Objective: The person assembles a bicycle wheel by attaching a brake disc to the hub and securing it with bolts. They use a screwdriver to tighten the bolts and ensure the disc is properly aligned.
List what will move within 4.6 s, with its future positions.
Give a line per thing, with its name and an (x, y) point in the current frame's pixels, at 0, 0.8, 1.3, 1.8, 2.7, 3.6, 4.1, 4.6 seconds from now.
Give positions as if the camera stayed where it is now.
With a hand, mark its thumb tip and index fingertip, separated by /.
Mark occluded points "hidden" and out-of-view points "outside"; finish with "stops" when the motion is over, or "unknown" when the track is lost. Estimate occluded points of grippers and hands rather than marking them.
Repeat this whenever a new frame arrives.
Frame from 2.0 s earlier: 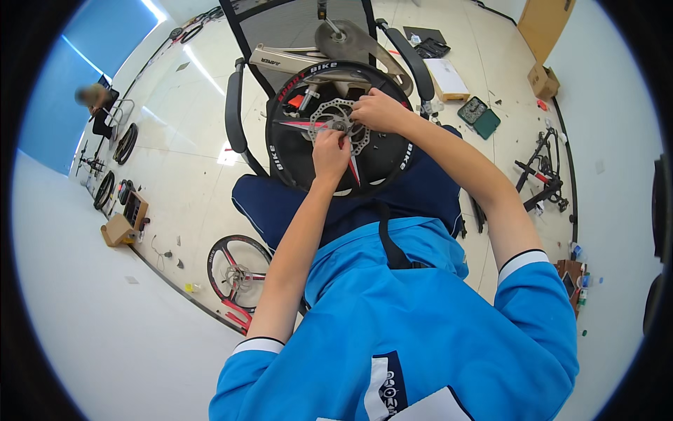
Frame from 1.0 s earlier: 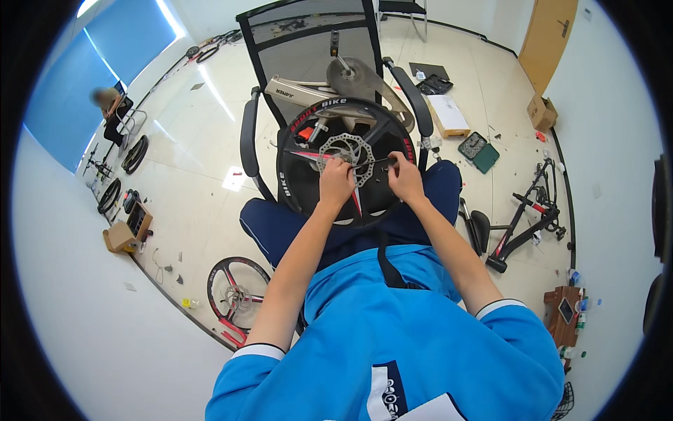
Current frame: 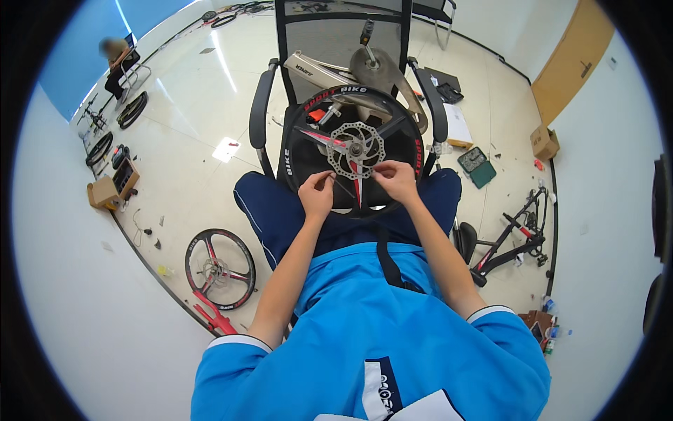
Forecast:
thin black hex key: (343, 187) (338, 190) (340, 190) (340, 192) (341, 193) (340, 193) (356, 164) (356, 145)
small dark bolt: (372, 171) (352, 152) (353, 153) (351, 152) (352, 153) (351, 154) hidden hidden
left hand: (329, 176)/(331, 174) (330, 175)/(332, 172) (332, 176)/(333, 173) (334, 176)/(333, 175) (335, 177)/(334, 176) (334, 176)/(333, 175) (352, 152)/(352, 148) (360, 141)/(357, 136)
right hand: (375, 174)/(374, 169) (354, 156)/(356, 154) (356, 159)/(358, 156) (355, 156)/(355, 152) (354, 158)/(355, 154) (349, 157)/(357, 155) (359, 183)/(363, 180) (356, 149)/(355, 143)

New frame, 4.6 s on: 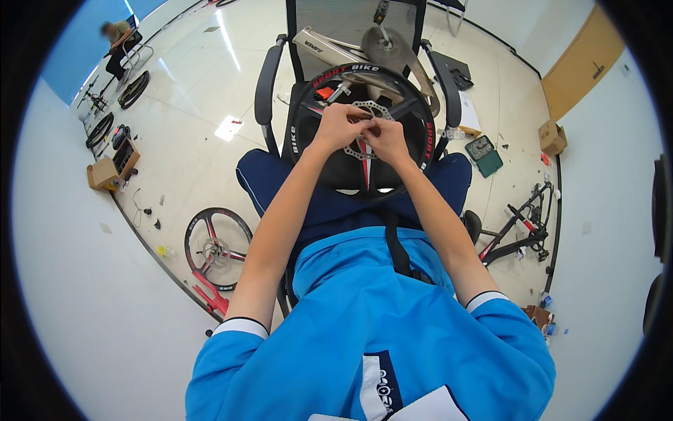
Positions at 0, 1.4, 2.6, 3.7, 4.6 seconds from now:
thin black hex key: (364, 126) (363, 130) (360, 137) (354, 136) (365, 137)
left hand: (369, 123)/(366, 118) (365, 132)/(367, 128) (363, 141)/(363, 137) (358, 136)/(357, 134) (359, 137)/(360, 131)
right hand: (364, 131)/(363, 124) (370, 131)/(366, 121) (362, 137)/(360, 133) (355, 137)/(360, 133) (374, 143)/(374, 140)

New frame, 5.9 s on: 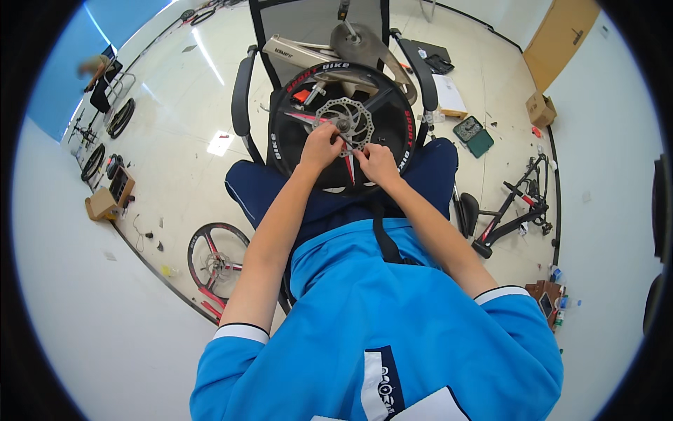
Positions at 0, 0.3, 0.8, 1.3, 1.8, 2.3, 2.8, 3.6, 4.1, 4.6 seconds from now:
thin black hex key: (348, 144) (343, 141) (340, 140) (340, 141) (336, 144) (311, 107) (299, 121) (313, 107) (303, 127) (307, 137)
left hand: (339, 138)/(336, 136) (338, 138)/(336, 135) (337, 138)/(337, 133) (336, 139)/(336, 133) (333, 142)/(336, 134) (317, 116)/(315, 113) (302, 124)/(301, 126) (319, 106)/(317, 106) (311, 137)/(316, 136) (310, 145)/(314, 145)
right hand: (354, 152)/(365, 157) (385, 139)/(386, 143) (376, 143)/(379, 141) (377, 155)/(381, 151) (404, 129)/(399, 134) (372, 142)/(374, 143) (361, 132)/(368, 130) (359, 137)/(359, 148) (353, 108)/(357, 112) (386, 123)/(379, 126)

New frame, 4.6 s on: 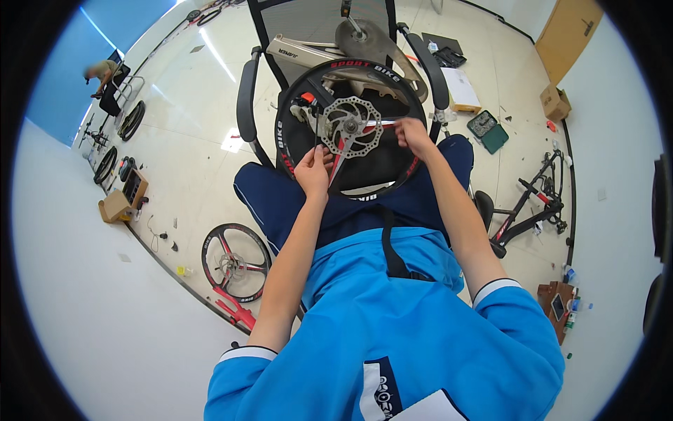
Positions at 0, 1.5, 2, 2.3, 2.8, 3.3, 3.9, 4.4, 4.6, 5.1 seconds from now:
thin black hex key: (317, 138) (333, 157) stops
small dark bolt: hidden hidden (388, 143) (388, 144) (379, 134) (385, 146) (378, 147) (373, 146) (370, 147) (351, 132)
left hand: (319, 147)/(324, 146) (334, 163)/(338, 161) stops
right hand: (398, 121)/(391, 124) (389, 150)/(387, 141) (390, 147)/(387, 144) (389, 145)/(389, 142) (378, 136)/(384, 138) (386, 145)/(387, 144) (384, 143)/(381, 141) (379, 145)/(374, 142) (377, 144)/(371, 142) (353, 135)/(354, 130)

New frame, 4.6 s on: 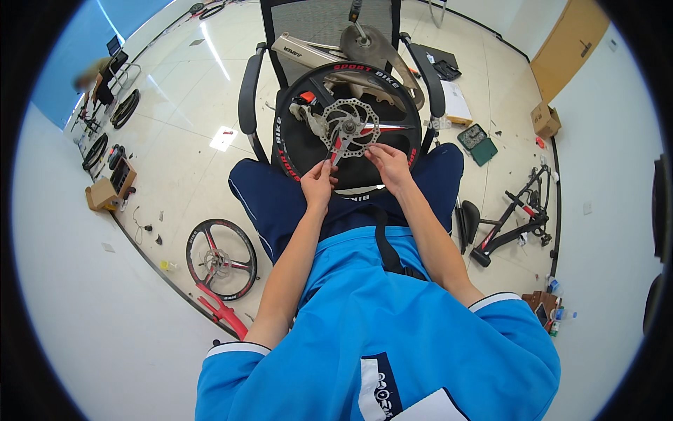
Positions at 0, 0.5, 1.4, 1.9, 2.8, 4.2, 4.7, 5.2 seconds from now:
thin black hex key: (330, 155) (330, 155) (331, 154) (331, 154) (348, 154) (352, 134) (353, 130) (344, 132)
small dark bolt: (366, 149) (348, 134) stops
left hand: (328, 161)/(332, 159) (328, 162)/(332, 160) (328, 161)/(332, 160) (328, 161)/(332, 160) (348, 158)/(347, 155) (355, 134)/(352, 129) (351, 135)/(353, 127) (346, 135)/(346, 131)
right hand: (372, 147)/(367, 144) (350, 137)/(351, 132) (349, 137)/(352, 134) (346, 138)/(352, 137) (356, 153)/(352, 146) (354, 138)/(355, 134) (355, 136)/(354, 127) (347, 132)/(348, 126)

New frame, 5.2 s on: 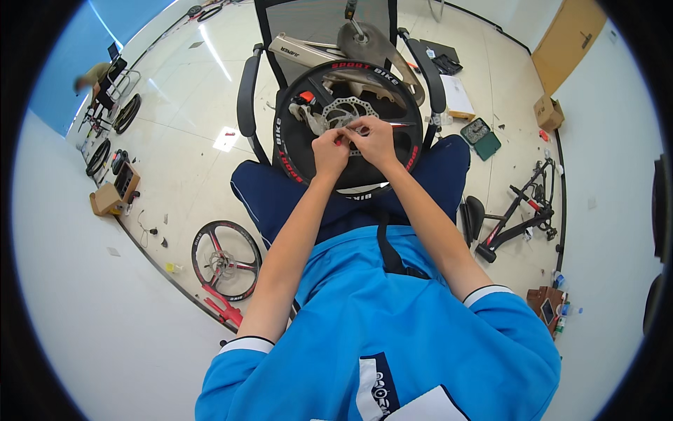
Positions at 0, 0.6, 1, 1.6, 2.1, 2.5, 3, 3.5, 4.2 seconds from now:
thin black hex key: (345, 132) (346, 128) (344, 127) (345, 125) (345, 126) (340, 136) (352, 134) (351, 134) (353, 148)
right hand: (348, 131)/(348, 125) (346, 127)/(347, 122) (347, 129)/(345, 123) (346, 132)/(343, 124) (348, 127)/(350, 124) (364, 133)/(363, 127) (357, 138)/(356, 135) (353, 138)/(353, 134) (356, 152)/(364, 161)

